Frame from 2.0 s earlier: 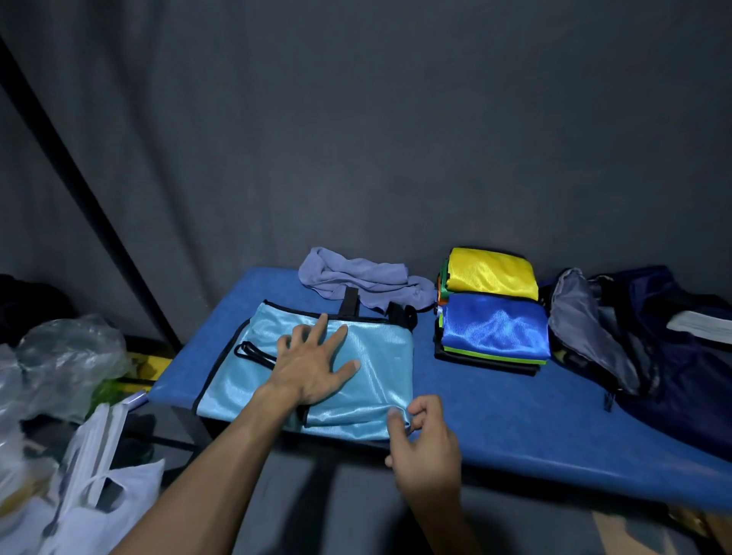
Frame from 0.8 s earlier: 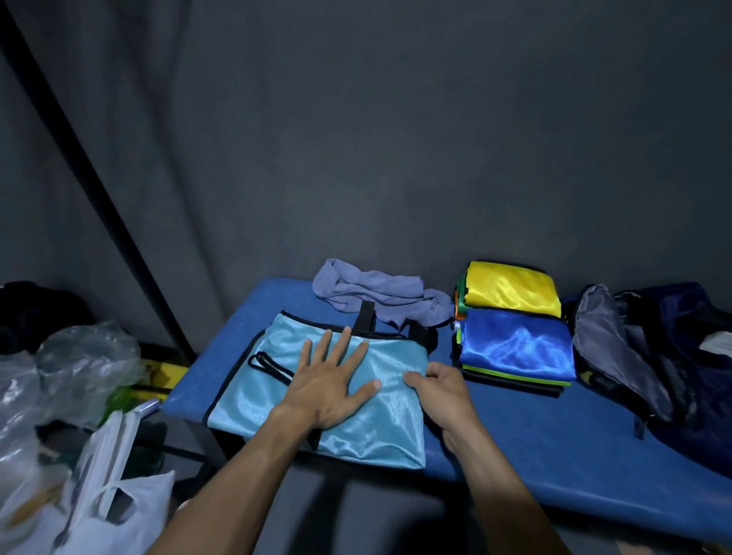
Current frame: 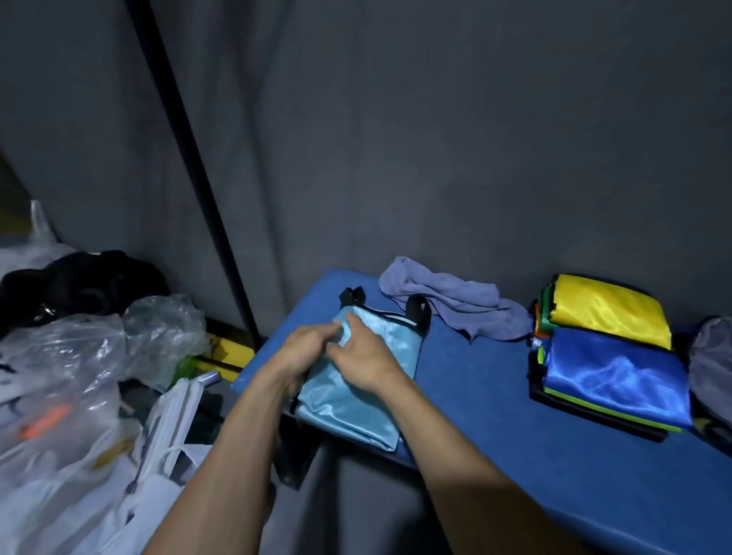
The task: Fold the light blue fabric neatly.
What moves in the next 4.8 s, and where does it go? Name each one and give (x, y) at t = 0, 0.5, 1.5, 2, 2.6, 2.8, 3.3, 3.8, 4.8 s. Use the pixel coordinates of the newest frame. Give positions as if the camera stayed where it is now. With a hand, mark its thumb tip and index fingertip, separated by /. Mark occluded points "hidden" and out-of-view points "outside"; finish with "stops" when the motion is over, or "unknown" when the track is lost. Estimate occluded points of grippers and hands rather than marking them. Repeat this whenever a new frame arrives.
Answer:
light blue satin fabric: (364, 383) (364, 373) (435, 379) (415, 383) (418, 380) (418, 374) (418, 386) (406, 381) (410, 398)
left hand: (341, 326)/(349, 343) (332, 346)/(337, 320) (401, 310)/(407, 313) (373, 335)/(378, 341) (482, 461)/(467, 429) (466, 453)/(461, 429) (466, 451)/(457, 450) (444, 444)/(450, 442) (363, 475)/(384, 475)
right hand: (325, 347)/(346, 311) (368, 450)/(370, 421) (496, 325)/(471, 340) (453, 456)/(466, 411) (470, 480)/(482, 435) (475, 479)/(483, 436) (470, 461)/(460, 456) (456, 411)/(455, 419) (460, 464)/(440, 438)

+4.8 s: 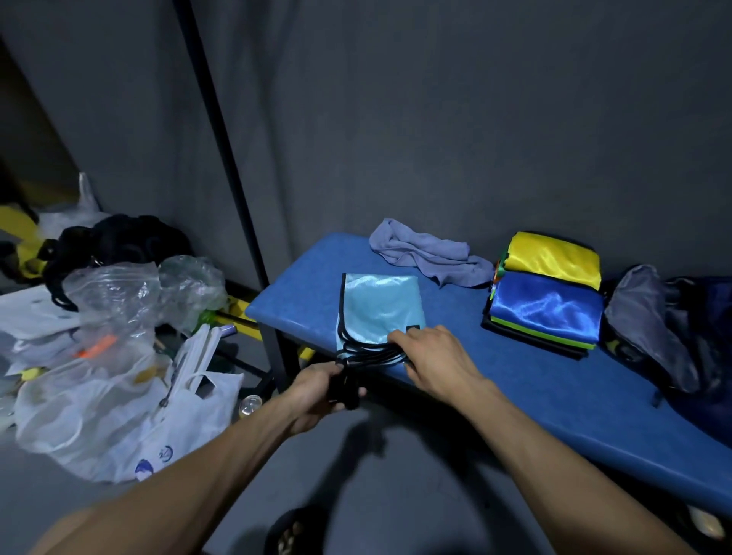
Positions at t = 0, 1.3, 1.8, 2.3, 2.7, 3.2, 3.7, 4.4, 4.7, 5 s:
light blue satin fabric: (380, 315) (381, 314) (384, 311) (382, 312) (393, 324) (390, 312) (382, 314) (387, 316) stops
left hand: (341, 371)/(357, 370) (351, 363)/(350, 356) (361, 327)/(355, 309) (357, 359)/(361, 320) (360, 321)/(345, 342) (361, 294)/(351, 319) (364, 283)/(349, 287) (353, 279)/(348, 300) (363, 282)/(352, 300) (359, 288)/(353, 304)
right hand: (413, 361)/(400, 344) (379, 368)/(363, 331) (404, 376)/(385, 336) (413, 358)/(401, 330) (428, 333)/(417, 316) (423, 289)/(413, 297) (417, 293)/(413, 301) (419, 292)/(413, 298) (419, 287)/(427, 297) (415, 284)/(427, 300)

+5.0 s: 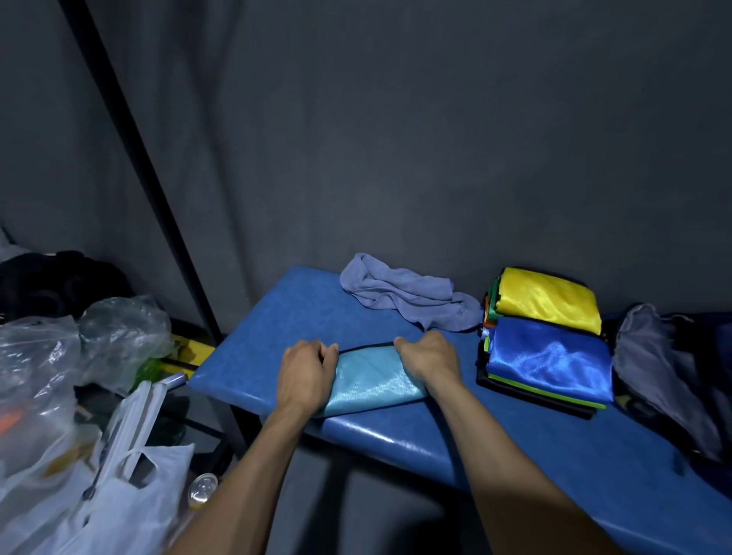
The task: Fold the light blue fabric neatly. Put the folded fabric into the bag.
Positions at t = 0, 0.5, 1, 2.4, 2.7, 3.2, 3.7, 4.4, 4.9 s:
light blue satin fabric: (372, 379) (382, 392) (409, 398) (539, 350) (534, 351) (542, 375) (594, 435) outside outside
blue-topped stack of folded fabrics: (548, 364) (548, 364) (548, 364) (548, 364) (544, 388) (552, 415) (608, 497) outside outside
left hand: (331, 346)/(326, 369) (334, 353)/(336, 375) (365, 360)/(362, 378) (525, 316)/(521, 326) (522, 322)/(484, 338) (550, 349)/(514, 361) (613, 408)/(552, 391) outside outside
right hand: (398, 337)/(413, 355) (411, 349)/(425, 359) (440, 357)/(457, 368) (577, 339)/(557, 334) (573, 343)/(599, 340) (586, 376)/(583, 386) (640, 448)/(613, 444) outside outside

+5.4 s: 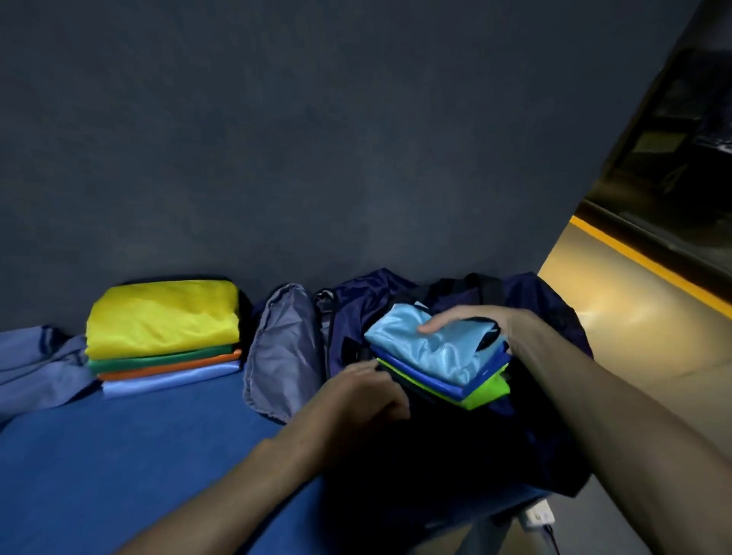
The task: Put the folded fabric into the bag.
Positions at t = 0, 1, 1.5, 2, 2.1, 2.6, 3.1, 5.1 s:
light blue satin fabric: (432, 343) (415, 348) (424, 340) (392, 343) (387, 339) (385, 332) (378, 308) (387, 345)
blue-topped stack of folded fabrics: (452, 388) (464, 388) (456, 380) (400, 385) (396, 382) hidden hidden (408, 375)
yellow-topped stack of folded fabrics: (165, 333) (165, 333) (165, 333) (165, 333) (165, 333) (165, 333) (165, 333) (171, 318)
navy duffel bag: (457, 406) (443, 396) (442, 392) (437, 395) (435, 396) (428, 390) (431, 381) (445, 387)
left hand: (399, 412)/(397, 423) (369, 344)/(343, 309) (374, 257)/(358, 279) (378, 254)/(372, 283) (372, 255)/(358, 280) (351, 244)/(345, 271) (349, 244)/(343, 272) (132, 318)/(161, 303)
right hand: (423, 331)/(421, 344) (418, 344)/(416, 358) (418, 336)/(417, 357) (380, 333)/(375, 349) (386, 311)/(377, 344) (366, 364)/(376, 348) (395, 348)/(369, 305) unknown

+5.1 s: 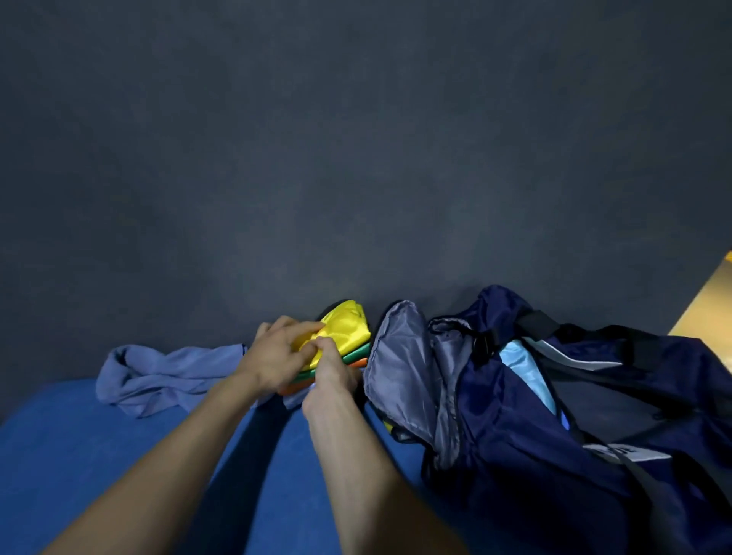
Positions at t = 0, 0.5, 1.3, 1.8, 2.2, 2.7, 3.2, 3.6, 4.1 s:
yellow-topped stack of folded fabrics: (335, 343) (316, 321) (684, 381) (628, 364) (591, 379) (598, 392) (599, 381) (591, 368) (609, 376)
navy duffel bag: (583, 429) (583, 429) (571, 448) (573, 443) (577, 436) (585, 442) (578, 432) (585, 414) (586, 433)
left hand: (314, 342)/(324, 331) (316, 254)/(325, 286) (554, 336)/(553, 343) (524, 362)/(543, 297) (525, 363)/(539, 293) (619, 387)/(588, 363) (622, 411)/(598, 372) (600, 401)/(595, 372) (597, 372)/(579, 348)

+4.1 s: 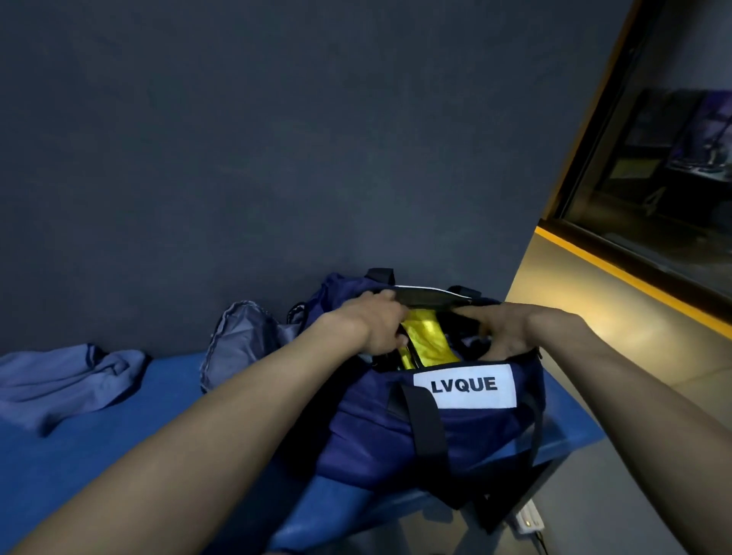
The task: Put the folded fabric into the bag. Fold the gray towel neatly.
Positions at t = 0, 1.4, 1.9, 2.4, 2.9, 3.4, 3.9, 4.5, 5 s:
navy duffel bag: (412, 389) (400, 377) stops
gray towel: (66, 383) (31, 382) (91, 396) (9, 389) outside (112, 498) outside (118, 509) (85, 512)
left hand: (408, 336)/(403, 319) (103, 387)/(93, 369) (4, 336)/(25, 362) unknown
right hand: (474, 371)/(454, 315) (189, 400)/(203, 390) (34, 399)/(45, 331) outside outside unknown

